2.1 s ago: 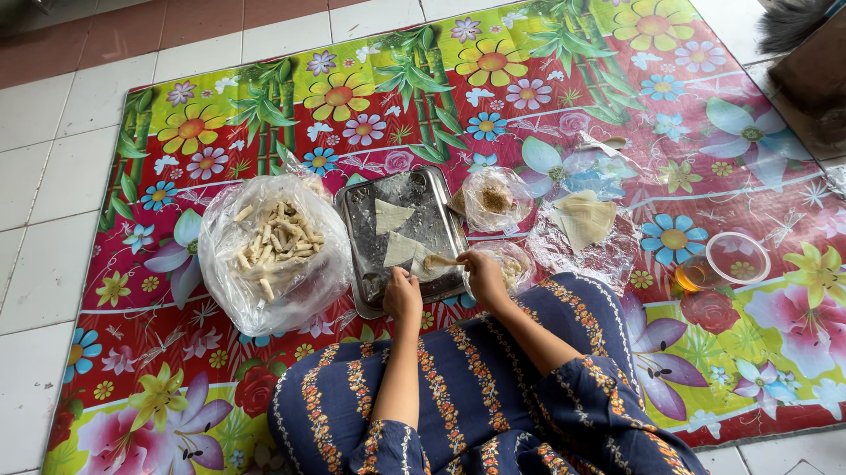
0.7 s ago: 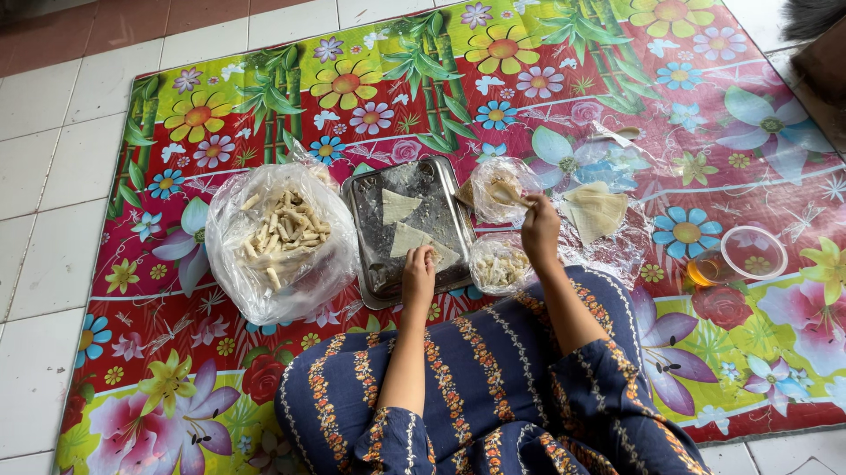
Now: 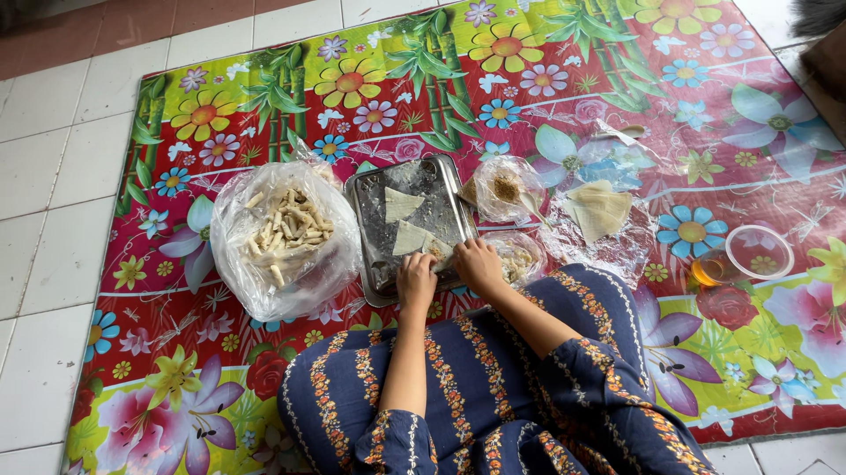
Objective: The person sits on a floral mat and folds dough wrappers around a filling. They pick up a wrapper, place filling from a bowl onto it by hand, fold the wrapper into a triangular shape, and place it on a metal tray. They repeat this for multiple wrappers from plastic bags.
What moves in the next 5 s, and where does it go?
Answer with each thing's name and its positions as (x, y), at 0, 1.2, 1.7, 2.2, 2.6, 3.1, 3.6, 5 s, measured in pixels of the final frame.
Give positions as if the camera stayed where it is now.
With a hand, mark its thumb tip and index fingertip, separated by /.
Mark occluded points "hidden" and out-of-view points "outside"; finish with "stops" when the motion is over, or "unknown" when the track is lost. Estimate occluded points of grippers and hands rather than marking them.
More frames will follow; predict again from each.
right hand: (457, 261)/(459, 253) (458, 260)/(465, 253) (443, 262)/(445, 258) (442, 257)/(445, 253) (437, 259)/(442, 255) stops

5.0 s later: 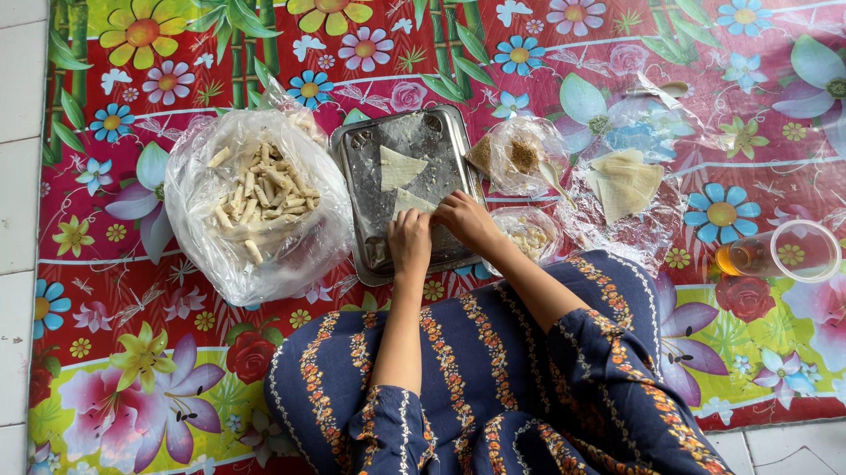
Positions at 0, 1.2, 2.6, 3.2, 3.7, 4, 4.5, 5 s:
small plastic spoon: (553, 179) (553, 179) (545, 171) (545, 172) (549, 166) (507, 187) (452, 222) (444, 231)
triangular dough wrapper: (408, 203) (408, 203) (408, 203) (416, 211) (422, 214) (430, 220) (421, 218) (422, 216)
left hand: (425, 221)/(426, 215) (426, 219)/(424, 213) (262, 236)/(244, 232) (429, 226)/(420, 220) (428, 223)/(423, 220) (426, 238)/(413, 229) (397, 228)/(393, 232) (416, 235)/(404, 228)
right hand: (436, 221)/(436, 215) (437, 219)/(434, 210) (568, 171)/(564, 168) (568, 174)/(559, 162) (572, 174)/(561, 164) (530, 190)/(519, 182) (477, 216)/(466, 209) (466, 221)/(457, 214)

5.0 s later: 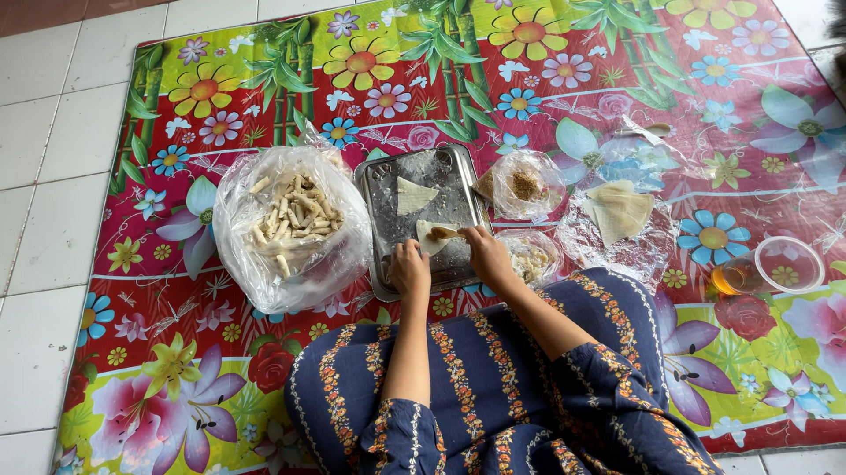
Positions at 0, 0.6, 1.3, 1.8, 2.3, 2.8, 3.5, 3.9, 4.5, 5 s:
small plastic spoon: (447, 234) (446, 231) (542, 189) (529, 200) stops
right hand: (470, 238)/(462, 232) (474, 239)/(460, 231) (560, 198)/(559, 195) (454, 249)/(456, 239) (445, 249)/(446, 245) (429, 260)/(429, 241) (429, 248)/(431, 245) (427, 250)/(433, 247) (424, 255)/(423, 248) (426, 255)/(426, 250)

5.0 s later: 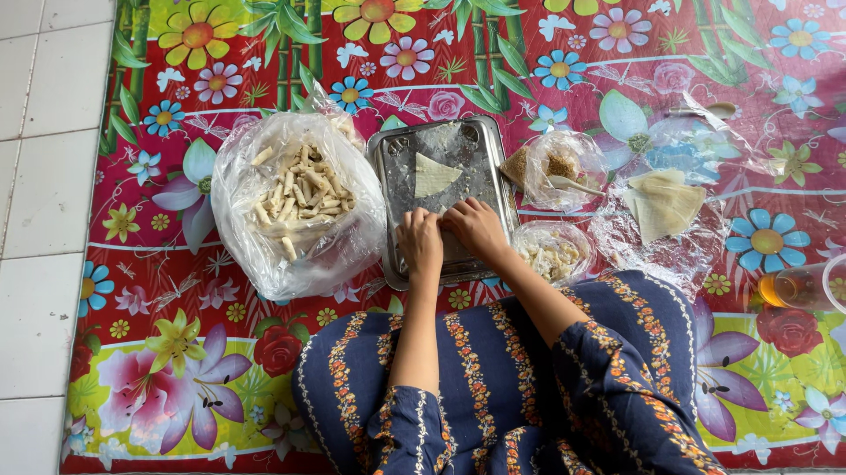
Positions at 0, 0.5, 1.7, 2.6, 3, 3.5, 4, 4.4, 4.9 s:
small plastic spoon: (571, 183) (571, 183) (571, 183) (573, 184) (567, 166) (566, 172) (576, 170) (585, 164) (465, 218)
triangular dough wrapper: (442, 216) (442, 215) (446, 205) (318, 213) stops
triangular dough wrapper: (434, 174) (434, 174) (434, 174) (434, 174) (437, 171) (441, 167) (452, 202) (453, 234) (452, 242)
left hand: (434, 220)/(435, 218) (436, 221)/(436, 217) (441, 217)/(436, 204) (445, 208)/(435, 188) (438, 200)/(435, 184) (433, 190)/(423, 188) (440, 211)/(432, 198) (438, 227)/(425, 206) (430, 232)/(417, 214)
right hand: (446, 226)/(446, 220) (446, 221)/(445, 212) (471, 194)/(468, 167) (587, 190)/(601, 177) (585, 175)/(588, 170) (583, 175)/(581, 179) (597, 175)/(595, 179) (606, 170)/(602, 176) (488, 215)/(486, 217)

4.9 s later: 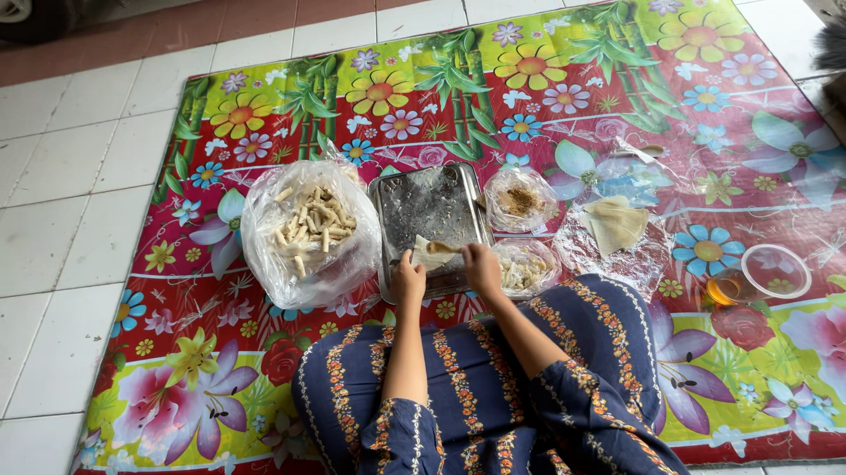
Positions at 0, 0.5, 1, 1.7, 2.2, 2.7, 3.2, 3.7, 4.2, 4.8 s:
small plastic spoon: (446, 248) (435, 252) (534, 204) (517, 209) stops
triangular dough wrapper: (430, 253) (426, 254) (429, 252) (429, 251) (424, 246) (419, 244) stops
left hand: (418, 265)/(408, 251) (414, 264)/(404, 256) (425, 260)/(424, 255) (423, 265)/(424, 255) (423, 262)/(423, 256) (418, 254)/(415, 252) stops
right hand: (465, 247)/(464, 251) (447, 254)/(450, 253) (550, 215)/(548, 224) (459, 252)/(465, 242) (438, 255)/(434, 244) (428, 254)/(426, 251) (422, 257)/(425, 251) (422, 256)/(422, 252) (424, 254)/(424, 251) (426, 252)/(423, 244)

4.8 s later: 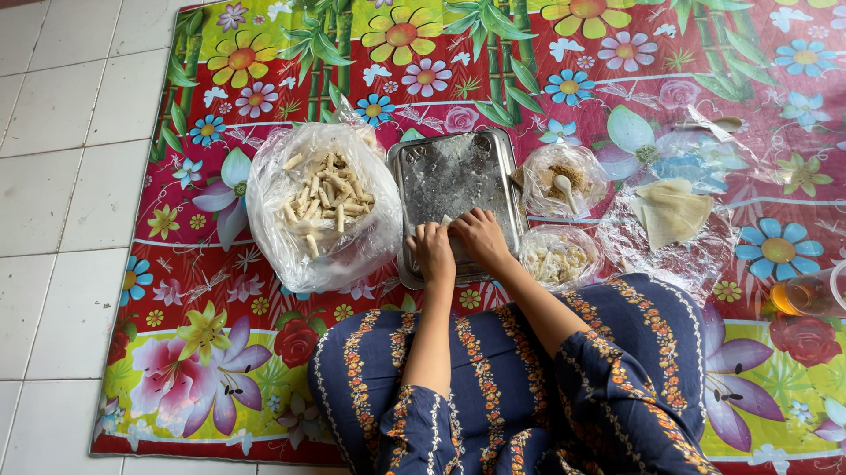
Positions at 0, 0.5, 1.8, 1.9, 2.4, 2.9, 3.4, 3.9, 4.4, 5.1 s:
triangular dough wrapper: (447, 222) (448, 222) (428, 196) hidden hidden hidden hidden hidden hidden hidden
thin stack of dough wrappers: (673, 212) (673, 212) (673, 212) (673, 212) (667, 210) (665, 212) (666, 216) (658, 228) (666, 231) (486, 218)
left hand: (443, 231)/(444, 228) (445, 231)/(446, 229) (425, 205)/(421, 200) (373, 204)/(362, 199) (358, 232)/(347, 220) (381, 222)/(373, 211) (385, 224)/(380, 215) (388, 226)/(383, 216) (390, 228)/(384, 219) (467, 221)/(490, 220)
right hand: (457, 233)/(453, 224) (456, 233)/(454, 225) (500, 199)/(497, 178) (532, 182)/(530, 162) (673, 212)/(683, 170) (669, 202)/(684, 203) (652, 239)/(676, 223) (667, 238)/(680, 224) (685, 221)/(693, 221) (506, 209)/(505, 209)

